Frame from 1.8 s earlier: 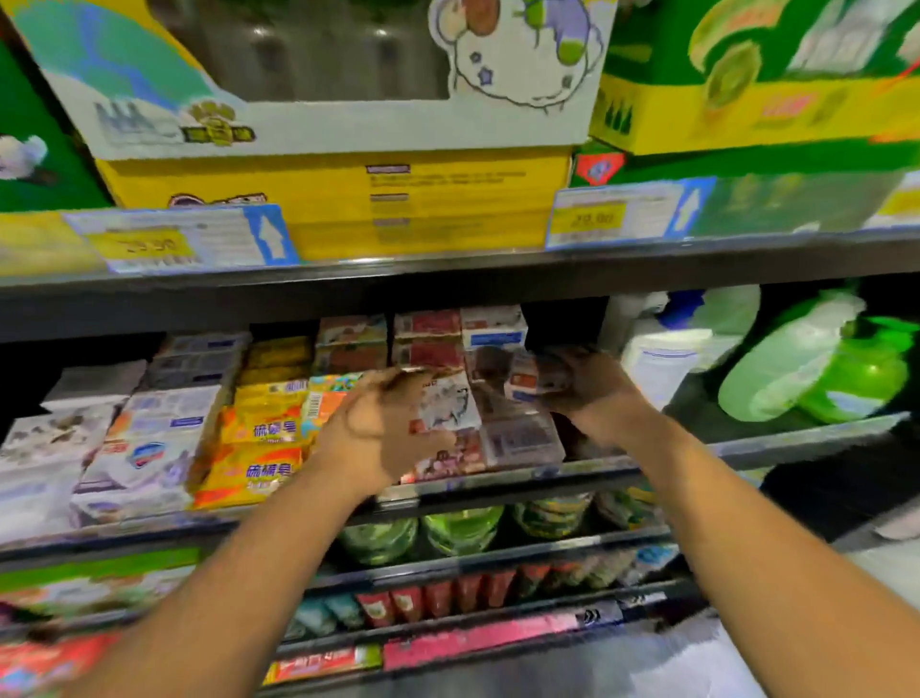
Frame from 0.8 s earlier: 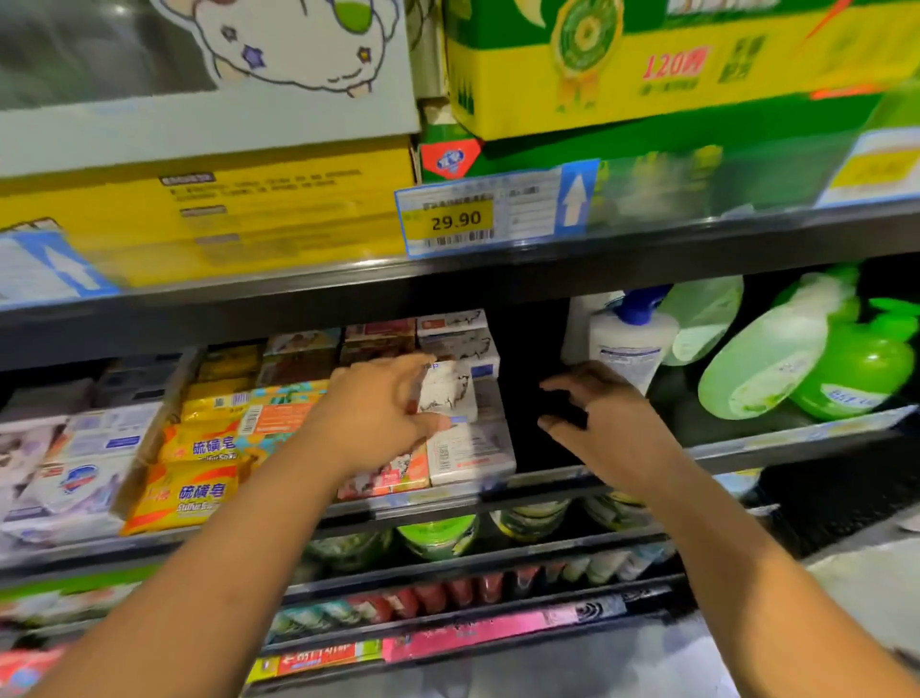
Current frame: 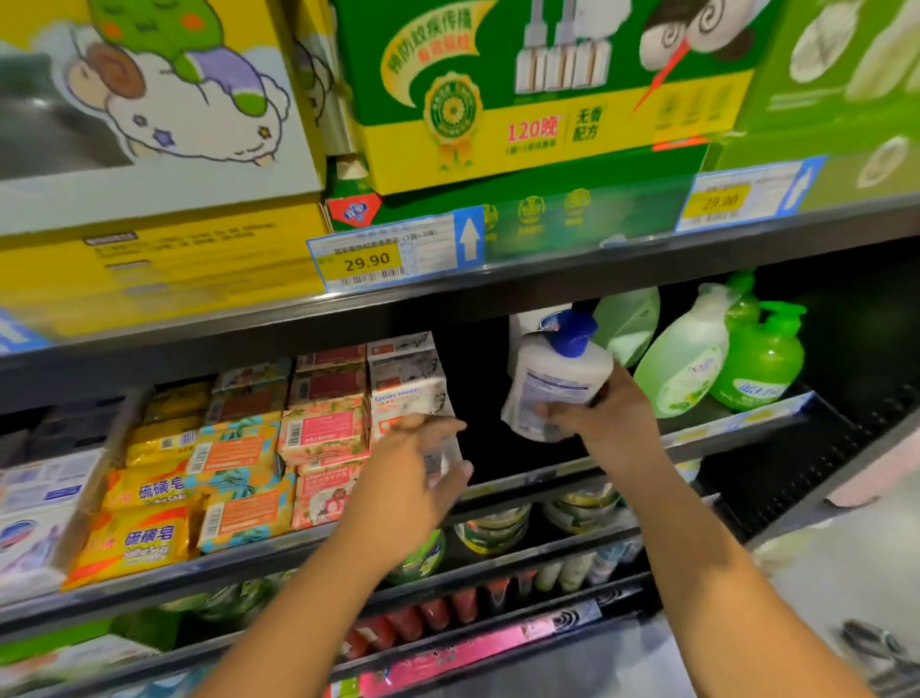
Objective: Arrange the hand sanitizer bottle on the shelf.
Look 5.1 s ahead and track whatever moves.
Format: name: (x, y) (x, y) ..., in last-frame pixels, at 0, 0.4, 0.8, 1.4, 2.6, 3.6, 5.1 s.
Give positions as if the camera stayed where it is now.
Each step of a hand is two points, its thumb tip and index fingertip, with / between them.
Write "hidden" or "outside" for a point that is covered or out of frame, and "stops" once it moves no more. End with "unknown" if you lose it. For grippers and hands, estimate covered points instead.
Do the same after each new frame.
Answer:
white bottle with blue pump: (556, 383) (498, 547) (440, 539) (408, 579) (471, 684) (453, 613) outside
left hand: (465, 460)/(471, 421) (498, 532)/(508, 496) (424, 520)/(456, 490) (391, 541)/(443, 500) (410, 697)/(431, 583) (424, 511)/(496, 548) outside
right hand: (534, 417)/(562, 369) (531, 522)/(508, 522) (488, 607)/(491, 574) (466, 678)/(488, 604) (502, 684)/(502, 592) (525, 621)/(508, 584) outside

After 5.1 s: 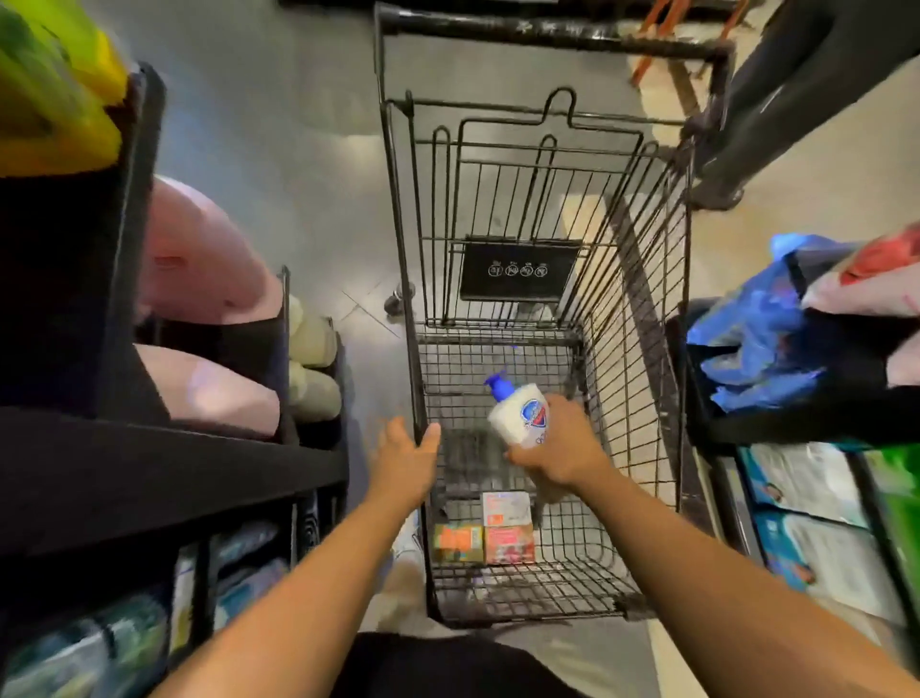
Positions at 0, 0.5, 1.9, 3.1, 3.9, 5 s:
white bottle with blue pump: (523, 419) (467, 463) (468, 589) stops
left hand: (436, 422)/(401, 418) (417, 417)/(410, 397) unknown
right hand: (506, 463)/(527, 424) (478, 476)/(471, 431) outside unknown

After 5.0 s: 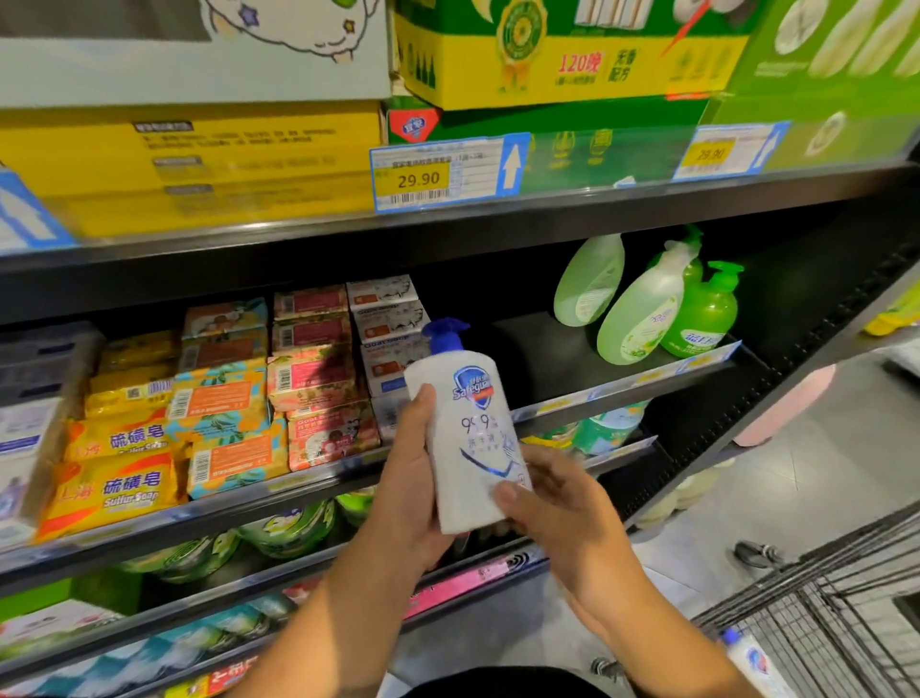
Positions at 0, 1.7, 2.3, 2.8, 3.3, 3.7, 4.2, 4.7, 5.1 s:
white bottle with blue pump: (467, 436) (468, 461) (642, 406) (547, 309) (510, 283) stops
pale green teardrop pump bottle: (643, 311) (643, 311) (643, 311) (643, 311) (643, 311) (645, 308) (570, 326) (536, 391) (464, 431)
left hand: (444, 391)/(491, 398) (437, 392)/(486, 417) (489, 331)/(498, 344) (447, 352)/(425, 318) (450, 354)/(422, 319) (447, 354)/(425, 316) (448, 351)/(424, 315) (497, 398)/(500, 361) (481, 419)/(479, 409)
right hand: (483, 490)/(501, 455) (533, 448)/(511, 428) (632, 375)/(595, 376) (508, 327)/(548, 312) (484, 306)/(542, 261) (611, 327)/(691, 287) (552, 345)/(591, 317) (526, 389)/(545, 368) (542, 429)/(526, 410)

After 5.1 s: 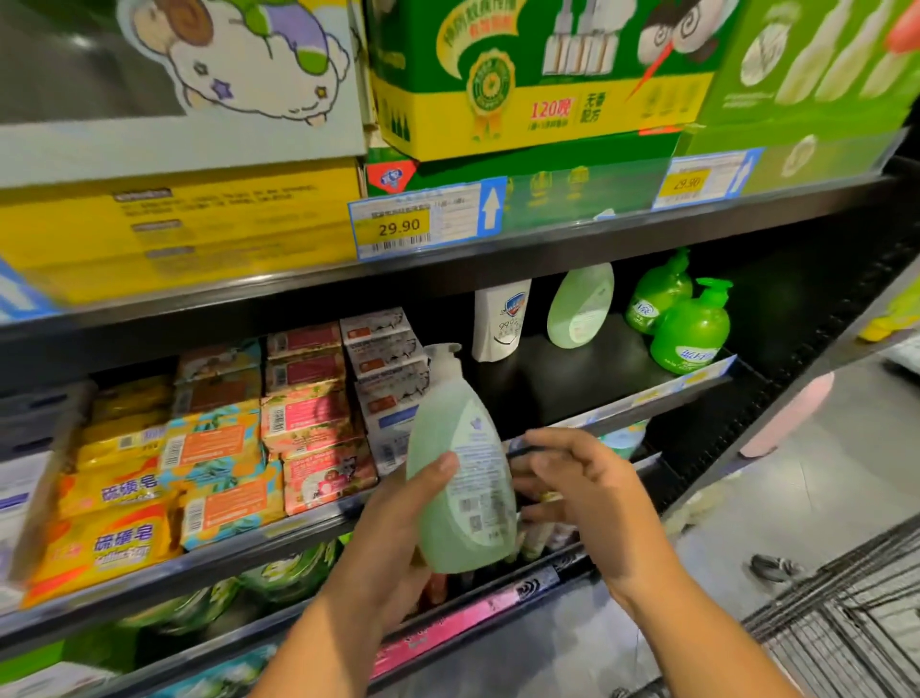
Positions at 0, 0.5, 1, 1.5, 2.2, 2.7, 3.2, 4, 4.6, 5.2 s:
pale green teardrop pump bottle: (460, 469) (447, 465) (475, 439) (486, 469) (506, 490) (501, 503) (454, 493) (579, 362) (525, 353) (524, 354)
left hand: (475, 457)/(475, 444) (433, 427)/(472, 434) (420, 422)/(457, 417) (440, 449)/(459, 433) (512, 456)/(493, 433) (415, 436)/(505, 455) (418, 414)/(480, 442) (446, 414)/(423, 366) (457, 427)/(415, 373) (455, 429)/(419, 363)
right hand: (539, 463)/(522, 442) (470, 508)/(477, 445) (476, 498)/(522, 426) (510, 506)/(509, 445) (527, 509)/(520, 445) (544, 444)/(506, 440) (493, 485)/(489, 434) (556, 370)/(586, 330) (539, 356)/(545, 328) (564, 330)/(589, 319)

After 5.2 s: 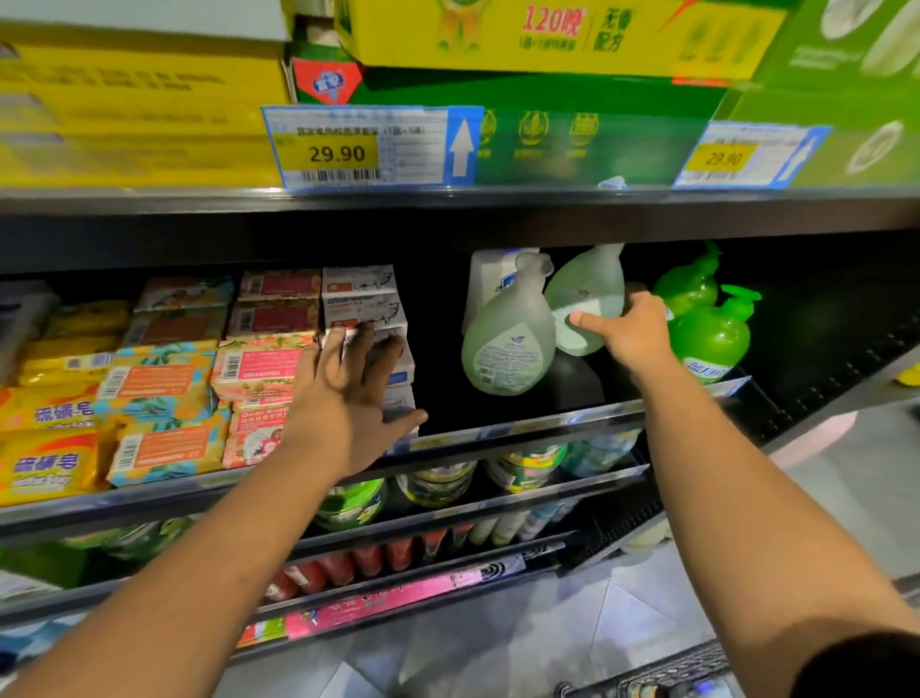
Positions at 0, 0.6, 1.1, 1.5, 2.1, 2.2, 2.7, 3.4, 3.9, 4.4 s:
pale green teardrop pump bottle: (585, 299) (633, 381) (362, 552) (375, 522) (320, 540) (343, 531) (251, 604) (283, 635) (415, 630) (342, 548)
left hand: (420, 407)/(395, 330) (450, 397)/(434, 346) (458, 491)/(463, 446) (389, 437)/(415, 437) (371, 421)/(413, 418) (386, 432)/(416, 431) (363, 471)/(428, 441) (395, 540)/(412, 424) (450, 479)/(463, 510) (403, 438)/(453, 490)
right hand: (564, 319)/(595, 312) (611, 393)/(640, 350) (487, 489)/(460, 475) (464, 489)/(492, 452) (456, 496)/(469, 475) (448, 509)/(486, 465) (454, 499)/(468, 464) (467, 548)/(492, 448) (491, 489)/(470, 509) (471, 495)/(448, 477)

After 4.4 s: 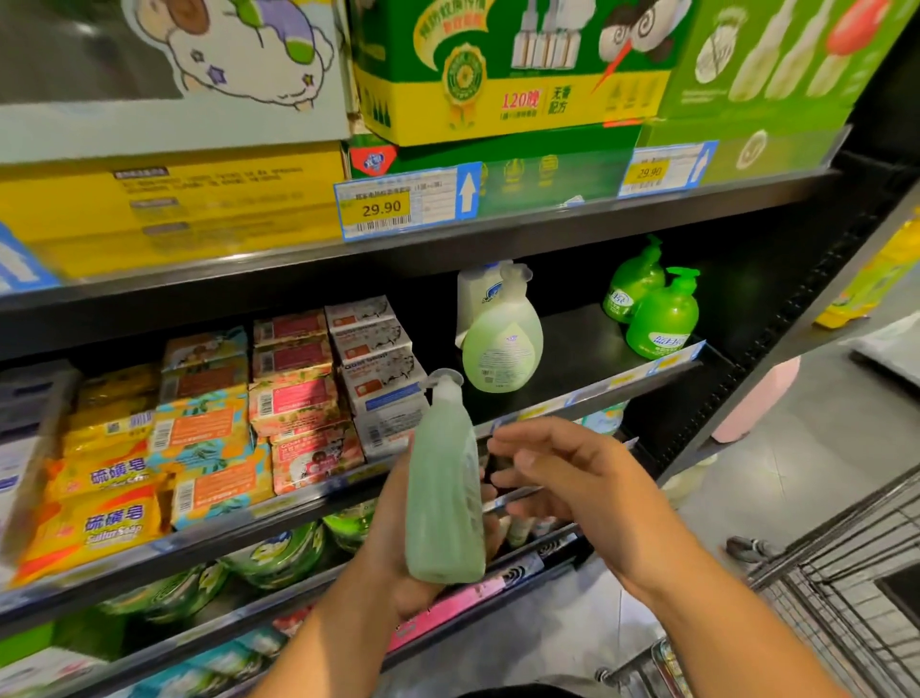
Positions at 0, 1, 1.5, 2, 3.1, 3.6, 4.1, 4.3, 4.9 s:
pale green teardrop pump bottle: (444, 485) (688, 310) (600, 294) (603, 280) stops
bright green round pump bottle: (663, 319) (663, 319) (663, 319) (668, 310) (646, 424) (631, 453) (635, 459) (643, 451) (698, 448)
left hand: (440, 430)/(489, 466) (544, 399)/(523, 419) (545, 398)/(526, 419) (544, 397)/(524, 421) (612, 428)/(610, 394) (680, 459)/(645, 449) (667, 462)/(641, 426) (686, 453)/(662, 429) (744, 524)/(722, 395)
right hand: (511, 457)/(491, 445) (631, 348)/(663, 312) (552, 315)/(579, 288) (621, 325)/(642, 303) (679, 412)/(668, 380) (716, 458)/(674, 449) (722, 475)/(686, 435) (739, 458)/(697, 419) (825, 465)/(786, 378)

